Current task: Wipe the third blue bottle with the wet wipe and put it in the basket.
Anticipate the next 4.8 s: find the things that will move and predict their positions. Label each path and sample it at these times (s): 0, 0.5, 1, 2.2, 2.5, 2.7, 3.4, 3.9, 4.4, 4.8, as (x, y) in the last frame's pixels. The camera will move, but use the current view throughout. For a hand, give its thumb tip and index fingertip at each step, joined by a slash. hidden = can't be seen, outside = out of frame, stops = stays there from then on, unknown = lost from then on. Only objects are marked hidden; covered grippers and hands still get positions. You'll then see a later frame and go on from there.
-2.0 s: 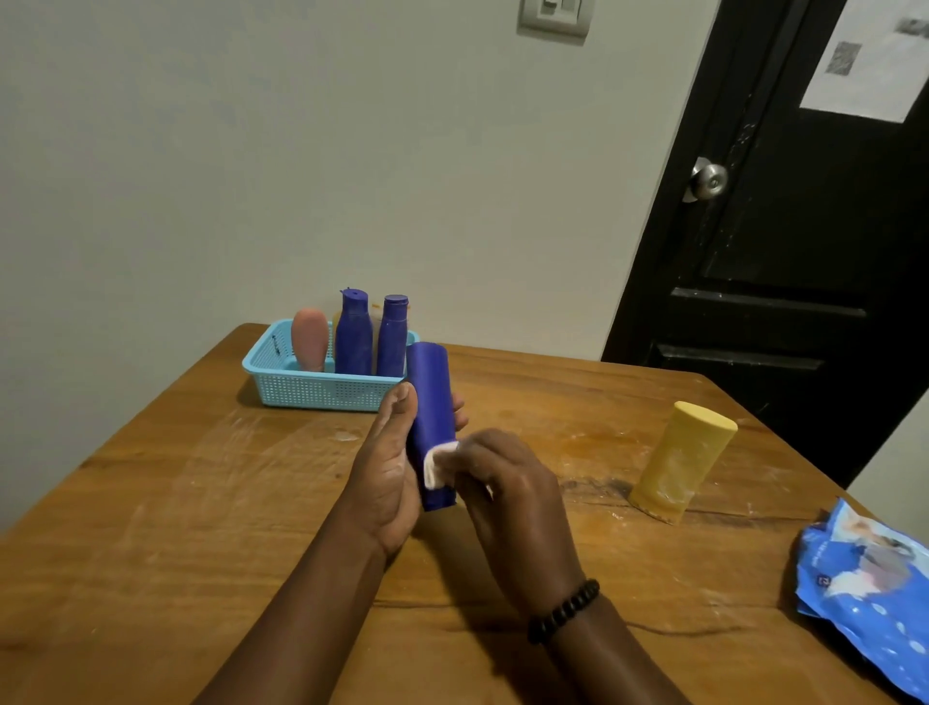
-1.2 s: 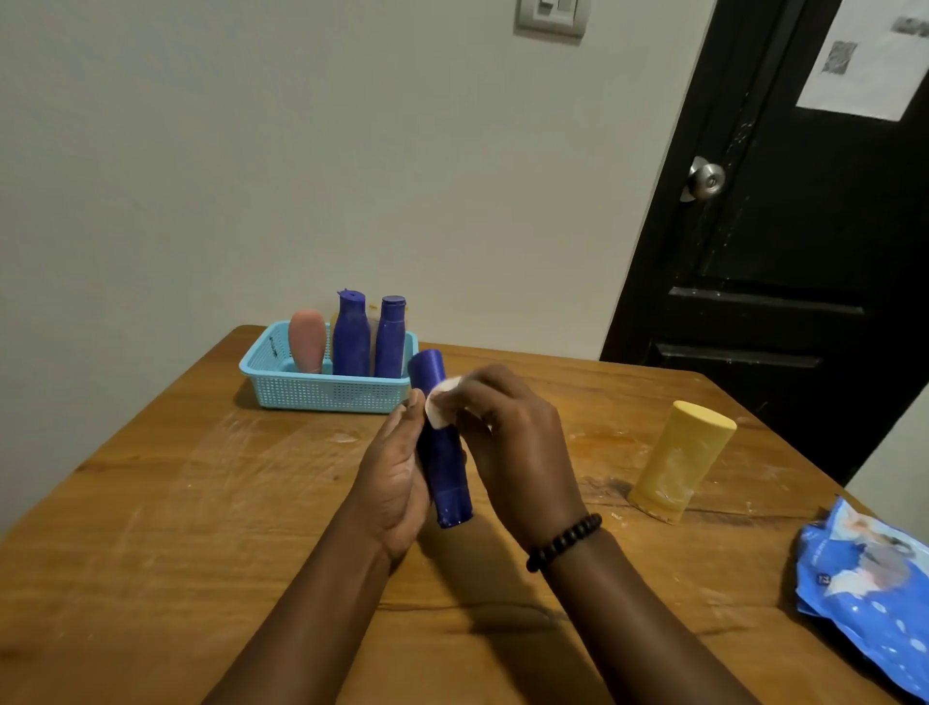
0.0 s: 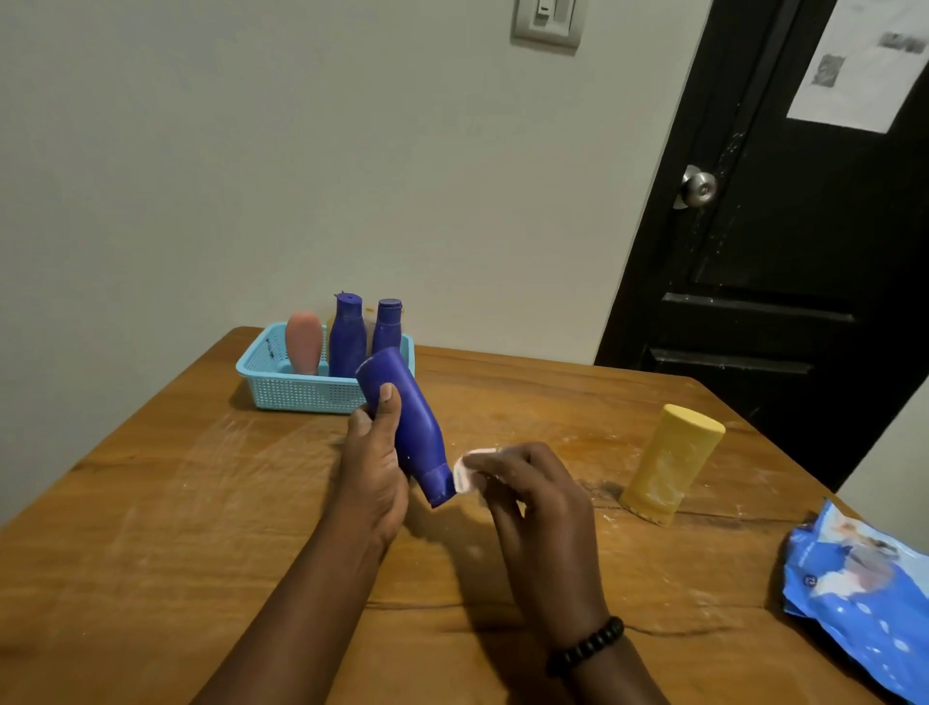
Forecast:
blue plastic bottle: (408, 423) (400, 419) (408, 413) (458, 432) (453, 424) (461, 420) (458, 434) (452, 436) (457, 427) (462, 413)
white wet wipe: (469, 470) (437, 474) (434, 502) (481, 399) (478, 389) (507, 392) (477, 393) (479, 407) (480, 417) (548, 435)
left hand: (388, 383)/(394, 384) (379, 384)/(395, 385) (383, 378)/(395, 376) (476, 438)/(482, 394) (462, 439)/(470, 390) (463, 440)/(467, 389) (495, 442)/(486, 397) (483, 439)/(482, 394) (467, 447)/(473, 397) (480, 421)/(453, 374)
right hand: (482, 485)/(467, 457) (452, 479)/(430, 470) (433, 526)/(414, 481) (487, 405)/(484, 385) (488, 397)/(481, 384) (515, 386)/(508, 373) (480, 427)/(483, 397) (478, 416)/(464, 404) (498, 438)/(484, 415) (548, 425)/(543, 421)

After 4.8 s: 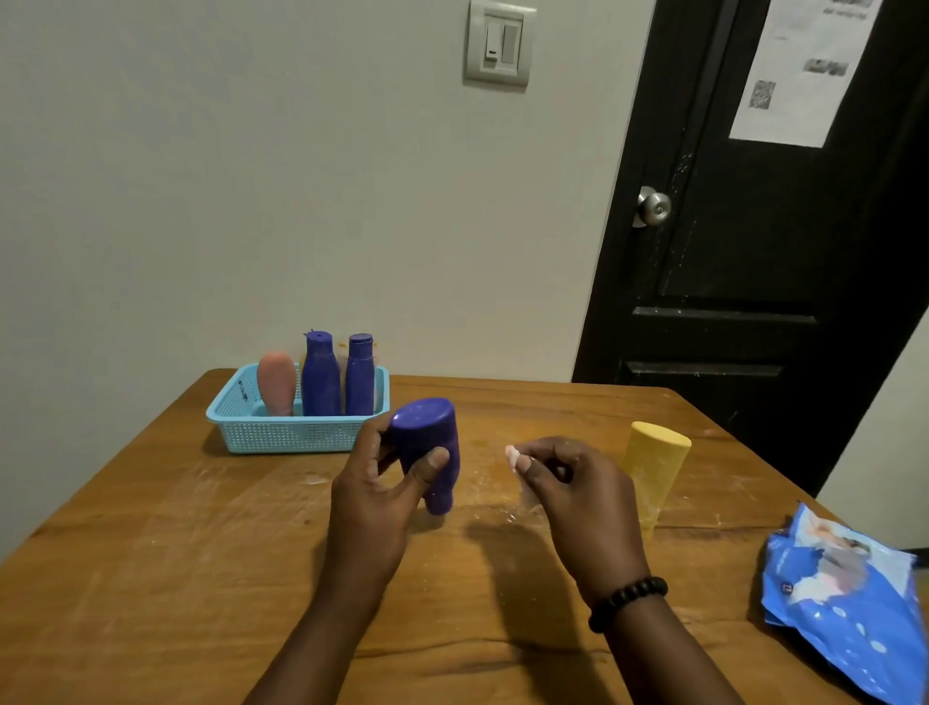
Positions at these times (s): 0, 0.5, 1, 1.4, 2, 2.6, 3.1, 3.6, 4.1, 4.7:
blue plastic bottle: (430, 448) (404, 440) (403, 437) (392, 426) (410, 425) (440, 441) (385, 406) (325, 389) (289, 358) (252, 349)
white wet wipe: (517, 462) (499, 435) (481, 418) (515, 401) (509, 397) (497, 378) (448, 497) (431, 490) (441, 486) (442, 480)
left hand: (447, 454)/(419, 409) (371, 431)/(379, 414) (382, 440)/(349, 410) (358, 434)/(365, 409) (401, 438)/(372, 404) (438, 453)/(419, 422) (381, 438)/(371, 408) (342, 413)/(306, 384) (310, 383)/(273, 358) (265, 368)/(233, 346)
right hand: (516, 452)/(512, 448) (504, 428)/(499, 408) (465, 434)/(480, 407) (497, 412)/(516, 387) (500, 407)/(508, 374) (481, 429)/(487, 386) (451, 490)/(439, 478) (438, 486)/(428, 474) (445, 481)/(437, 469) (448, 476)/(440, 465)

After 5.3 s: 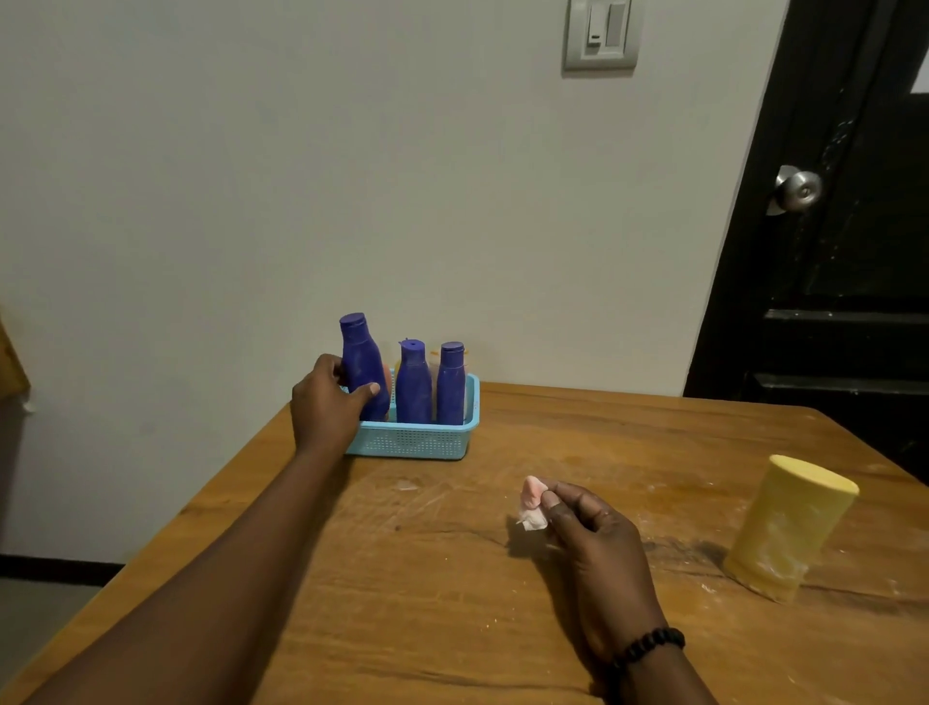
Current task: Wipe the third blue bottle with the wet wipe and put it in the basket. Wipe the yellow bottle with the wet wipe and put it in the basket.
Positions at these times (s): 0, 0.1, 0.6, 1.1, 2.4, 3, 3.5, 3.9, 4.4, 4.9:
blue plastic bottle: (364, 372) (367, 379) (364, 392) stops
white wet wipe: (533, 503) (532, 502) (533, 502) (542, 490) (771, 477) (600, 428) (552, 450) (553, 551) (556, 464) (582, 469)
yellow plastic bottle: (790, 526) (790, 526) (790, 526) (790, 526) (665, 502) (555, 491) (543, 480) (532, 469) (542, 474) (524, 465)
left hand: (376, 385)/(347, 368) (378, 392)/(351, 376) (374, 403)/(346, 385) (357, 386)/(326, 374) (662, 488)/(661, 480) (549, 464)/(554, 469) (536, 454)/(543, 455) (525, 448)/(525, 460) (526, 451)/(537, 448) (505, 446)/(517, 447)
right hand: (538, 497)/(531, 485) (538, 495)/(531, 483) (540, 496)/(530, 485) (560, 482)/(540, 477) (672, 480)/(664, 446) (608, 432)/(610, 401) (557, 481)/(548, 456) (572, 562)/(554, 543) (576, 480)/(555, 460) (604, 483)/(590, 458)

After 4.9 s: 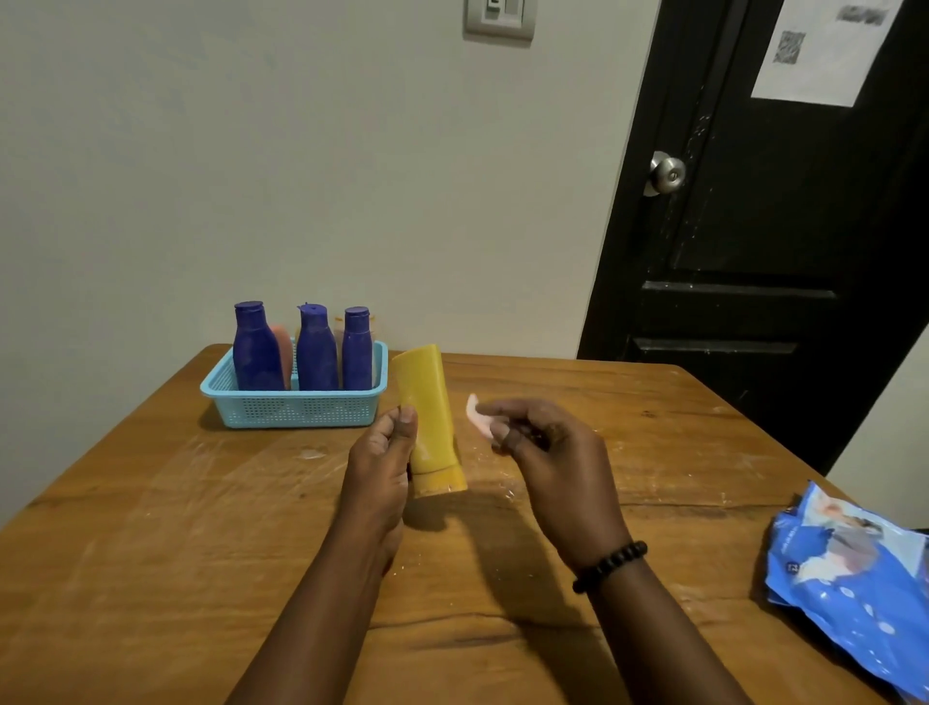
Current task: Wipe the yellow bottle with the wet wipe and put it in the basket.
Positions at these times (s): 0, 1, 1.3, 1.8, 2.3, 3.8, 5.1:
white wet wipe: (480, 417) (419, 435) (453, 405) (416, 419) (433, 420) (447, 408) (468, 376)
yellow plastic bottle: (428, 420) (416, 425) (417, 428) (414, 430) (431, 433) (432, 437) (450, 444)
left hand: (410, 403)/(421, 404) (397, 400)/(442, 405) (398, 395)/(435, 404) (391, 402)/(427, 407) (401, 399)/(434, 403) (405, 401)/(439, 407) (446, 396)/(448, 401)
right hand: (500, 428)/(487, 407) (447, 447)/(424, 428) (475, 421)/(460, 398) (424, 433)/(412, 412) (451, 437)/(435, 412) (458, 414)/(450, 395) (472, 383)/(470, 368)

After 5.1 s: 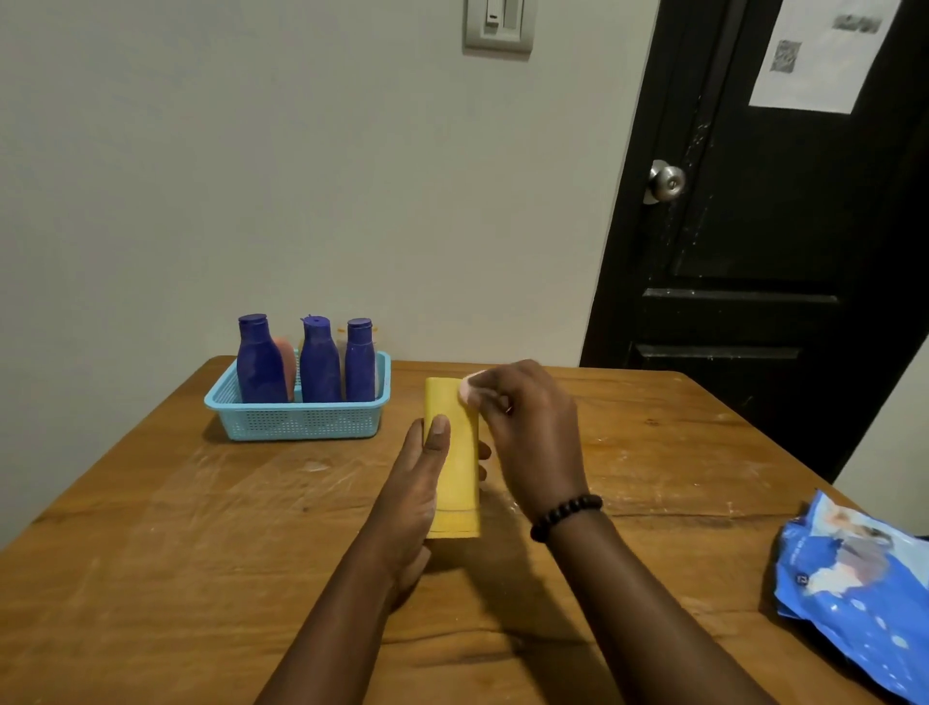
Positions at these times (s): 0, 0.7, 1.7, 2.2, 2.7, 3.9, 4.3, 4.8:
white wet wipe: (470, 388) (452, 499) (415, 483) (419, 476) (457, 463) (481, 483) (515, 390) (456, 407)
yellow plastic bottle: (453, 456) (410, 445) (398, 459) (401, 458) (392, 434) (398, 418) (455, 422) (445, 433)
left hand: (449, 408)/(451, 413) (384, 406)/(391, 413) (382, 447)/(408, 467) (386, 443)/(404, 465) (373, 410)/(365, 428) (383, 404)/(351, 399) (474, 437)/(448, 401) (454, 444)/(458, 413)
right hand: (475, 394)/(472, 380) (462, 513)/(448, 494) (415, 508)/(410, 486) (422, 492)/(416, 477) (445, 463)/(440, 450) (474, 482)/(451, 476) (526, 385)/(519, 369) (457, 419)/(455, 399)

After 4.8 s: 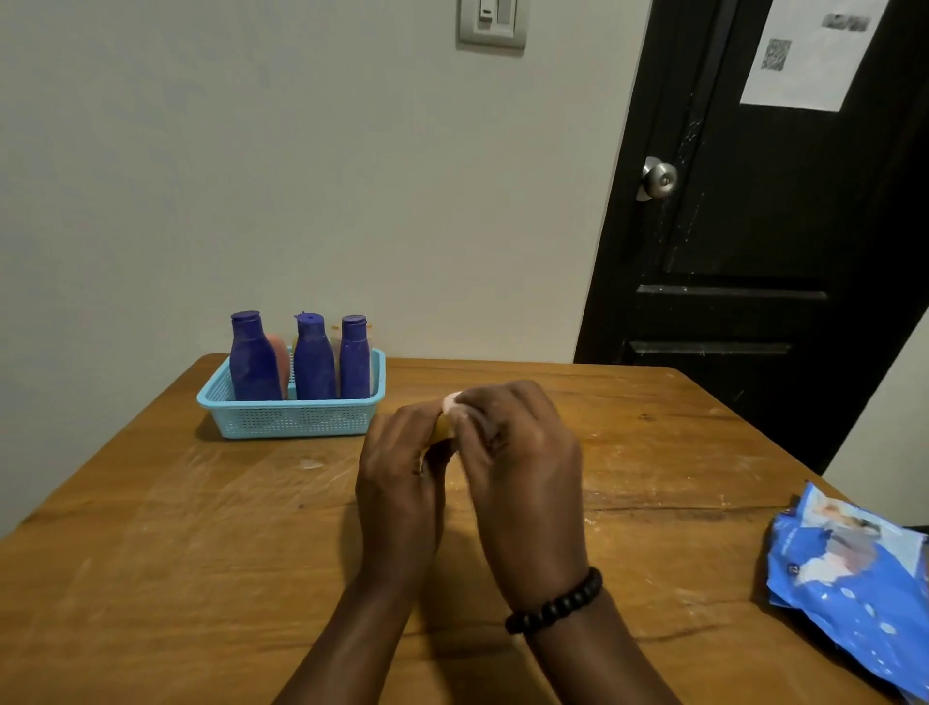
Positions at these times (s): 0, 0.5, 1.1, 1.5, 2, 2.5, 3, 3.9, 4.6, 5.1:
white wet wipe: (453, 403) (500, 411) (489, 404) (475, 458) (501, 444) (524, 369) (459, 452) (450, 457) stops
yellow plastic bottle: (441, 429) (467, 429) (458, 444) (421, 438) (423, 437) (474, 437) (343, 385) (350, 365) (330, 374) (330, 373)
left hand: (450, 439)/(454, 409) (458, 448)/(462, 409) (459, 425)/(444, 398) (413, 410)/(393, 393) (419, 420)/(354, 388) (471, 448)/(432, 409) (363, 390)/(334, 374) (346, 375)/(324, 359) (347, 373)/(303, 358) (343, 375)/(295, 363)
right hand: (454, 414)/(452, 394) (502, 397)/(501, 392) (498, 391)/(489, 380) (483, 457)/(472, 446) (508, 439)/(501, 428) (529, 355)/(527, 354) (466, 444)/(462, 444) (460, 444)/(450, 447) (460, 447)/(450, 446) (464, 447)/(455, 433)

